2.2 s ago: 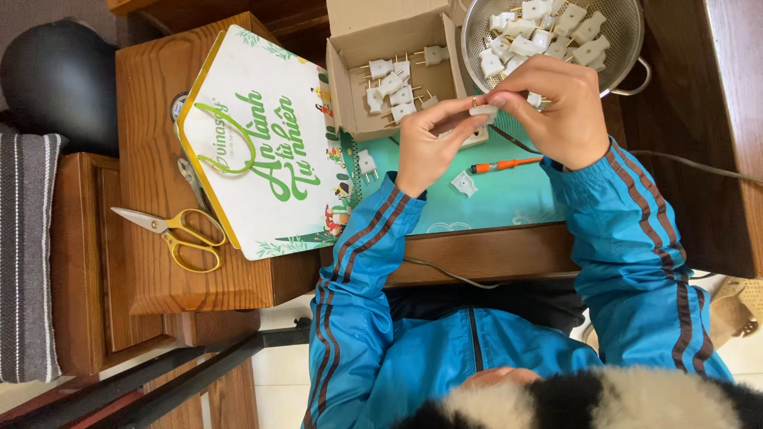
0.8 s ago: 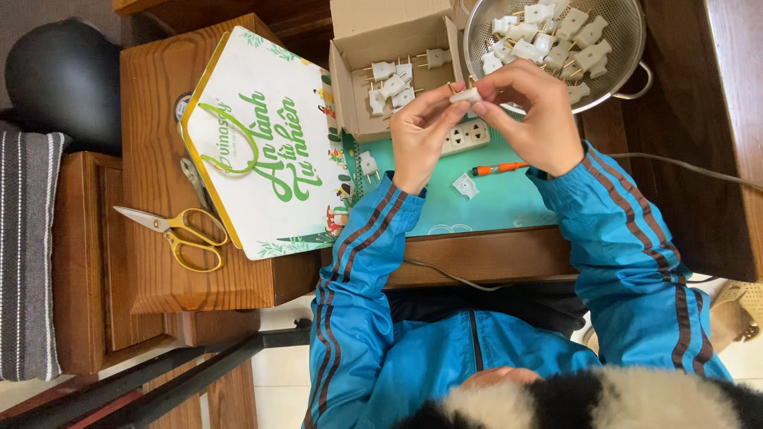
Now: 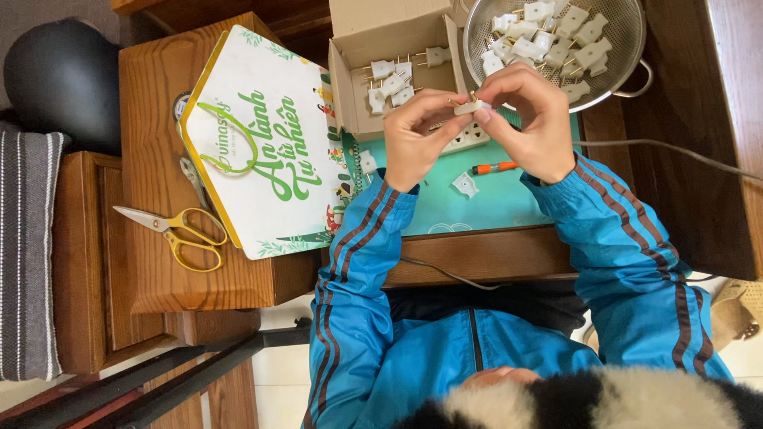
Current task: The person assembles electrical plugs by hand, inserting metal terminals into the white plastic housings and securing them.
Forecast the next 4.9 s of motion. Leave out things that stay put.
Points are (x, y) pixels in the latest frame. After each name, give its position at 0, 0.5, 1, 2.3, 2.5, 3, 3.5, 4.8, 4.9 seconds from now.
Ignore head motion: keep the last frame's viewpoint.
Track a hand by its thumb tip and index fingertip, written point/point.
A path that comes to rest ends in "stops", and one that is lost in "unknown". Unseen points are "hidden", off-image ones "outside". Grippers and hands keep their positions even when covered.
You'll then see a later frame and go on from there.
white plug housing with brass pins: (469, 107) (468, 111) (471, 114) (476, 133) (476, 133) (472, 128) (467, 126) (468, 98) (468, 96)
left hand: (471, 119)/(465, 100) (471, 125)/(463, 99) (472, 128)/(467, 100) (473, 138)/(478, 132) (472, 136)/(478, 129) (467, 132)/(472, 119) (467, 134)/(468, 116) (462, 106)/(463, 84) (459, 104)/(461, 77)
right hand: (477, 106)/(482, 99) (474, 109)/(483, 103) (476, 112)/(486, 105) (484, 129)/(483, 130) (484, 125)/(483, 128) (479, 119)/(475, 118) (473, 126)/(475, 117) (465, 111)/(465, 111) (465, 109)/(466, 113)

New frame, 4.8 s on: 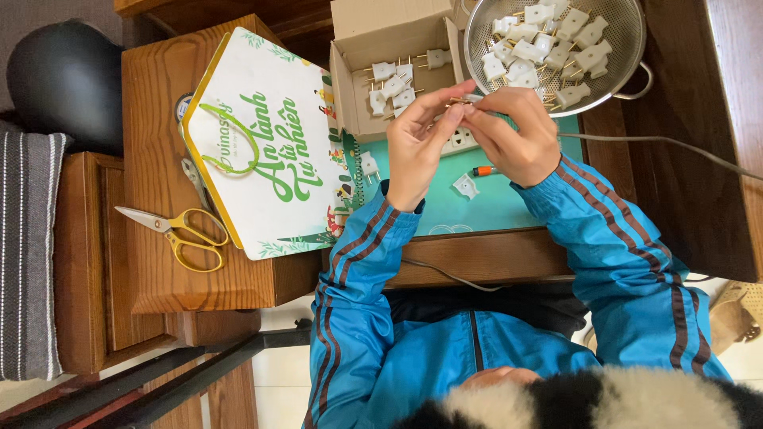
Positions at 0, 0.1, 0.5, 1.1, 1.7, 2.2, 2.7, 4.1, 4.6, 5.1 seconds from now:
grey electrical cord: (650, 138) (650, 138) (651, 140) (652, 145) (652, 148) (647, 157) (650, 160) (657, 160) stops
left hand: (464, 108)/(465, 86) (461, 106)/(462, 80) (452, 105)/(459, 82) (454, 101)/(455, 88) (452, 97)/(452, 84) (446, 96)/(445, 82) (455, 104)/(457, 88) (463, 107)/(465, 98) stops

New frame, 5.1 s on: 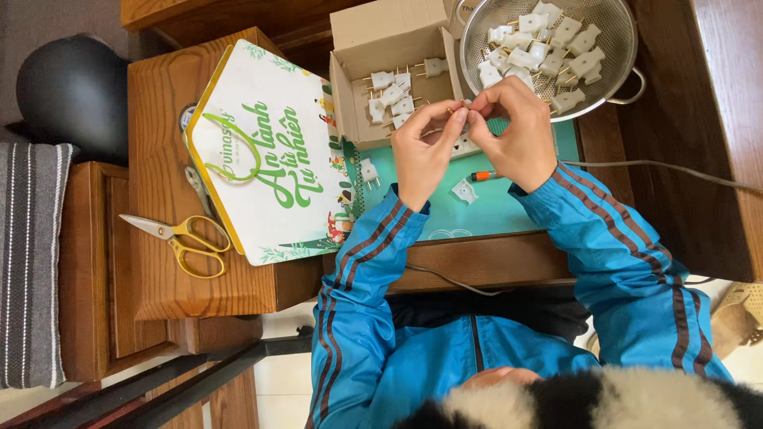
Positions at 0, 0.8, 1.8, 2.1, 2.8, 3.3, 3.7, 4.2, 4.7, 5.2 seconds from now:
left hand: (463, 115)/(463, 105) (462, 113)/(464, 104) (468, 119)/(479, 104) (465, 117)/(476, 101) (460, 114)/(469, 100) (462, 114)/(460, 97) (455, 107)/(459, 100) (457, 108)/(461, 103) (458, 109)/(464, 105) (462, 112)/(469, 100)

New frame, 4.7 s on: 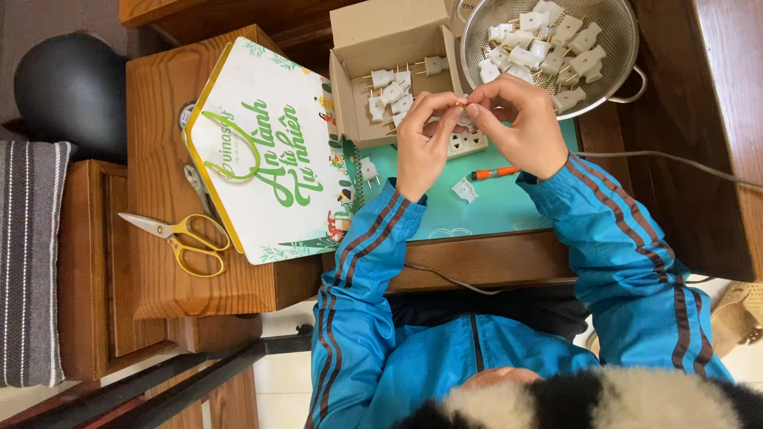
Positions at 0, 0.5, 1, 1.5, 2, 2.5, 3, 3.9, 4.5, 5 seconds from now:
white plug housing with brass pins: (464, 117) (468, 116) (469, 116) (471, 119) (472, 122) stops
left hand: (458, 107)/(464, 103) (462, 110)/(469, 99) (466, 113)/(461, 86) (467, 116)/(461, 93) (467, 116)/(468, 100) (471, 117)/(473, 97) (478, 122)/(475, 102) (480, 126)/(471, 100) (473, 117)/(462, 98) (473, 120)/(464, 105)

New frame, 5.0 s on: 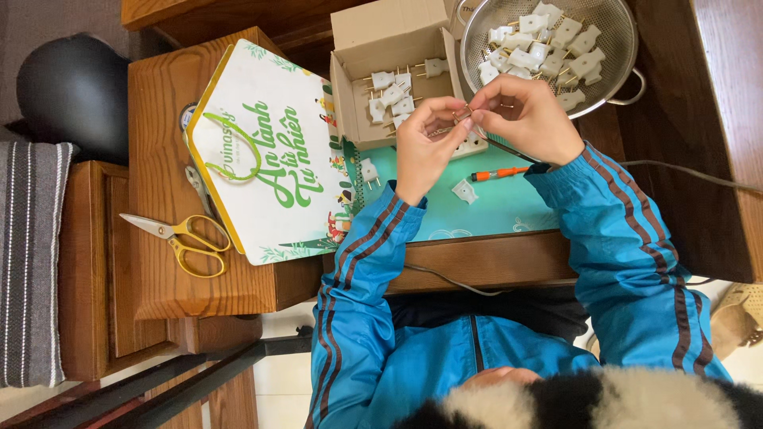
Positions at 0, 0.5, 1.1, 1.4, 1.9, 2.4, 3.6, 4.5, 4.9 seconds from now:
left hand: (472, 122)/(463, 108) (473, 123)/(467, 102) (464, 113)/(465, 102) (461, 111)/(461, 101) (458, 109)/(457, 100) (461, 109)/(454, 87) (464, 111)/(465, 98) stops

